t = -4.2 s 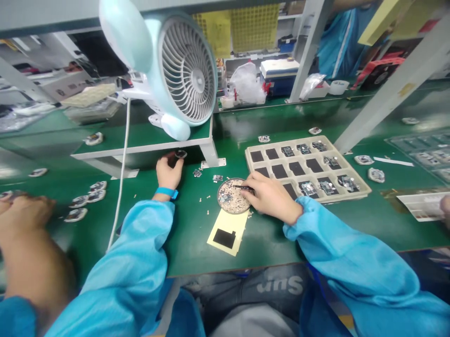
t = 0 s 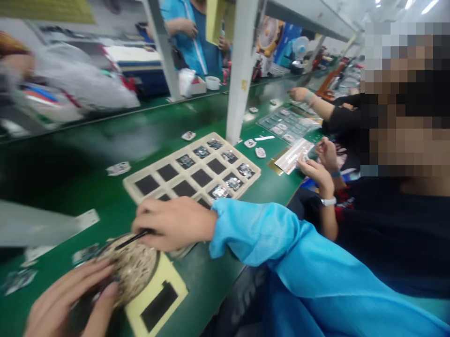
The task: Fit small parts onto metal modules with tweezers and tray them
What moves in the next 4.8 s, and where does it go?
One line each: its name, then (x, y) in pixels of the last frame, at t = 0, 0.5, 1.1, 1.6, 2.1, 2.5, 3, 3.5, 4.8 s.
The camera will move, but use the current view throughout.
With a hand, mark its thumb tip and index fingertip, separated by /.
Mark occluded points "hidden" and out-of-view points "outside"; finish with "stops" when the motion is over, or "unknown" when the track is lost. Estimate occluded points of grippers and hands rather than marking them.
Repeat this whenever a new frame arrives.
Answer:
black tweezers: (132, 240) (141, 241) (135, 242) (132, 251) (140, 256) (146, 265) (136, 263) (134, 264) (133, 254)
white-framed module: hidden outside outside (46, 317) (27, 334) outside (79, 325) (83, 323) (75, 323)
right hand: (135, 238)/(131, 234) (146, 242)/(139, 239) (120, 267)/(98, 282) (114, 278)/(129, 260) (128, 288)/(133, 276) (140, 293)/(139, 285) (124, 285)/(125, 281) (123, 277)/(116, 285) (124, 273)/(127, 268)

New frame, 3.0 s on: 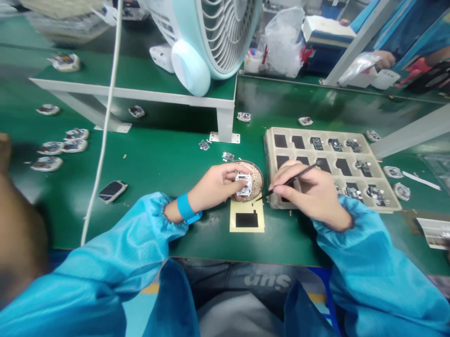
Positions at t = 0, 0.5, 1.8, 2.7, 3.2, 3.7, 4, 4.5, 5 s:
black tweezers: (288, 182) (284, 181) (285, 174) (283, 179) (269, 161) (258, 147) (252, 140) (288, 151) (269, 169)
white-framed module: (243, 184) (244, 185) (243, 182) (249, 189) (250, 197) (242, 234) (237, 197) (240, 174) (240, 166)
small circuit board: (228, 156) (228, 156) (228, 156) (228, 156) (228, 156) (225, 156) (239, 145) (263, 158) (243, 170)
left hand: (251, 183)/(252, 175) (251, 183)/(252, 176) (248, 176)/(253, 169) (256, 189)/(259, 175) (258, 192)/(261, 184) (253, 229)/(266, 213) (253, 205)/(259, 186) (246, 166)/(245, 163) (239, 168)/(244, 153)
right hand: (272, 187)/(274, 186) (270, 182)/(270, 183) (273, 180)/(275, 179) (270, 181)/(270, 180) (325, 149)/(307, 155) (224, 160)/(226, 153) (238, 146)/(240, 145) (268, 156)/(272, 157) (248, 171)/(256, 180)

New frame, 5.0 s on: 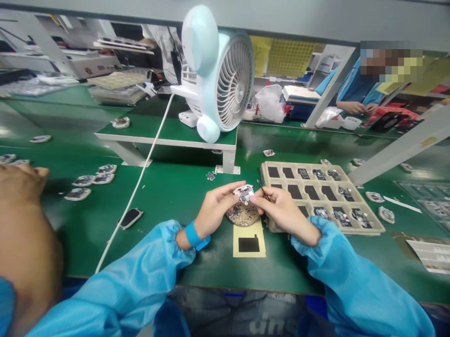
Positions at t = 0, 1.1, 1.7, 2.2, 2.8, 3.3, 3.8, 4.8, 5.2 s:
black tweezers: (265, 195) (261, 189) (265, 190) (265, 193) (270, 191) (286, 195) (262, 205) (269, 211) (278, 201)
white-framed module: (243, 193) (246, 192) (253, 194) (252, 196) (250, 200) hidden hidden (188, 160) (188, 160)
white-framed module: (217, 150) (217, 150) (217, 150) (217, 150) (217, 150) (217, 150) (216, 161) (247, 206) (248, 208)
left hand: (242, 195)/(245, 183) (245, 202)/(246, 183) (246, 201)/(246, 185) (248, 202)/(248, 194) (244, 203)/(252, 196) (193, 155)/(187, 150) (209, 160)/(201, 155) (253, 207)/(248, 200) (252, 207)/(248, 201)
right hand: (249, 197)/(256, 204) (249, 195)/(257, 205) (249, 201)/(253, 191) (248, 204)/(251, 201) (254, 197)/(256, 196) (283, 178)/(270, 193) (258, 205)/(257, 205) (259, 219)/(263, 216) (266, 204)/(271, 202)

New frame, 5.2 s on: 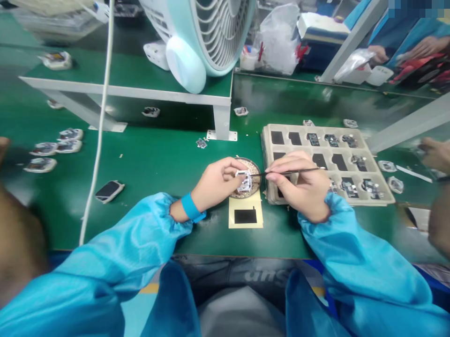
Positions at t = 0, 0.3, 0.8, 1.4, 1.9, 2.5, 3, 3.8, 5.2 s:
white-framed module: (243, 181) (243, 180) (242, 179) (242, 176) (252, 178) (253, 181) (252, 181) (260, 182) (285, 169)
small circuit board: (313, 139) (313, 139) (313, 139) (313, 139) (313, 139) (313, 139) (313, 139) (313, 139) (253, 178)
left hand: (249, 178)/(245, 172) (248, 177)/(244, 171) (248, 177)/(244, 171) (247, 180)/(243, 168) (253, 183)/(248, 168) (254, 184)/(249, 169) (254, 185)/(250, 170) (252, 185)/(252, 171) (247, 167)/(243, 160)
right hand: (267, 175)/(273, 173) (266, 174)/(272, 174) (265, 176)/(270, 174) (265, 175)/(269, 175) (271, 173)/(277, 169) (267, 178)/(271, 176) (267, 177)/(272, 176) (266, 180)/(270, 179) (260, 177)/(264, 178)

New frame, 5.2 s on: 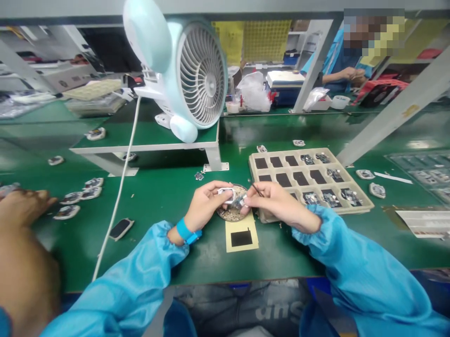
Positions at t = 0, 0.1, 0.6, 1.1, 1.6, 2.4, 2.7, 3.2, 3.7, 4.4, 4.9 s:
black tweezers: (257, 190) (253, 193) (254, 192) (257, 190) (257, 188) (259, 187) (257, 188) (255, 191) (257, 188) (249, 199) (250, 201)
white-framed module: (226, 196) (227, 195) (236, 193) (237, 192) (239, 193) (237, 196) (236, 195) (233, 196) (239, 194) (236, 199) (230, 201)
left hand: (234, 193)/(232, 187) (233, 192)/(231, 188) (226, 187)/(233, 185) (237, 204)/(235, 183) (236, 202)/(236, 184) (233, 197)/(238, 186) (236, 200)/(239, 187) (238, 201)/(239, 191) (238, 199)/(236, 190) (234, 201)/(238, 194) (234, 201)/(239, 194)
right hand: (241, 200)/(247, 200) (239, 206)/(245, 206) (237, 203)/(241, 208) (240, 195)/(242, 202) (241, 193)/(244, 201) (239, 199)/(242, 191) (238, 199)/(240, 194) (238, 201)/(241, 197) (236, 199)/(243, 195) (245, 200)/(238, 197) (246, 202)/(237, 197)

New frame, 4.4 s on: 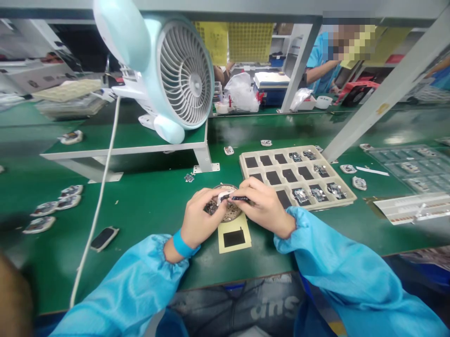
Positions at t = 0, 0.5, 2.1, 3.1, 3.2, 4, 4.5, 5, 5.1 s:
black tweezers: (239, 198) (241, 200) (244, 210) (254, 192) (254, 192) (262, 192) (243, 201) stops
white-framed module: (224, 198) (218, 200) (155, 165) stops
white-framed module: (170, 153) (170, 153) (157, 156) (218, 201) (217, 204) (211, 204) stops
left hand: (225, 201)/(228, 193) (225, 201)/(229, 194) (171, 158)/(158, 150) (227, 211)/(226, 191) (225, 208)/(220, 194) (229, 203)/(225, 197) (227, 201)/(221, 197) stops
right hand: (235, 199)/(228, 197) (236, 201)/(228, 197) (236, 218)/(235, 217) (245, 197)/(249, 195) (246, 195)/(250, 193) (250, 195)/(253, 194) (240, 203)/(239, 202) stops

